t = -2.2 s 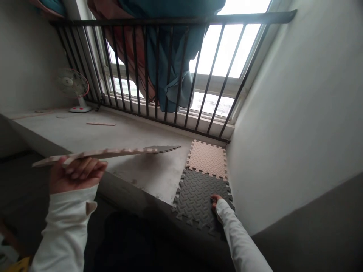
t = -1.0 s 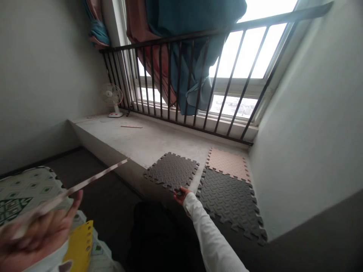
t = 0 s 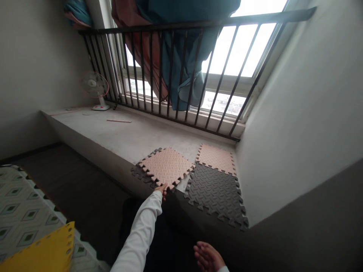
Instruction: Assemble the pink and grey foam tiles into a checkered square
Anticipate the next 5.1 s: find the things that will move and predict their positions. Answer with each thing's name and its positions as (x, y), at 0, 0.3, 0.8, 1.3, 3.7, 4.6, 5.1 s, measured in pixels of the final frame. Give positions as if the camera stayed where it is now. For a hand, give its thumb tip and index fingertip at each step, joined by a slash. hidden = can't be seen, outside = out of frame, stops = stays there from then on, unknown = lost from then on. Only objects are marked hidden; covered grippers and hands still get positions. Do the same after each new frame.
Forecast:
pink foam tile: (158, 160) (164, 166) (154, 165) (157, 166) (160, 168) stops
right hand: (201, 245)/(200, 243) (198, 243)/(197, 241) (199, 245)/(198, 244) (197, 244)/(197, 243) (198, 242)/(197, 241) (202, 165)/(200, 163) (198, 158)/(197, 158)

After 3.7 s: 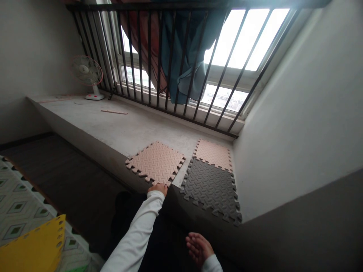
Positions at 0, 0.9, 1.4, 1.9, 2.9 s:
pink foam tile: (213, 153) (213, 152) (212, 152) (225, 139) (169, 125)
left hand: (166, 186)/(163, 189) (188, 208)/(193, 194) (192, 204)/(196, 190) (187, 208)/(194, 190) (175, 195)/(176, 184)
right hand: (191, 236)/(191, 234) (199, 160)/(197, 159) (195, 154)/(195, 154) (228, 132)/(227, 130) (167, 134)/(168, 131)

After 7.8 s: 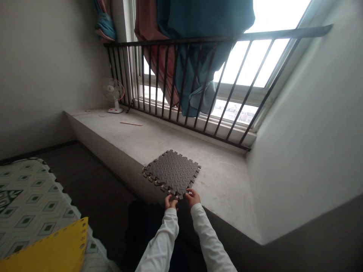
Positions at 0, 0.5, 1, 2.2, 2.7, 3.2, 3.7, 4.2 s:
grey foam tile: (172, 172) (171, 171) (170, 171) (163, 158) (160, 157) (176, 165) (222, 193) (222, 196)
right hand: (184, 193)/(185, 190) (184, 192)/(184, 189) (185, 194)/(188, 192) (173, 171)/(179, 170) (169, 174)/(168, 170) (195, 183)/(193, 178) (255, 215)/(248, 210) (221, 225)/(219, 204)

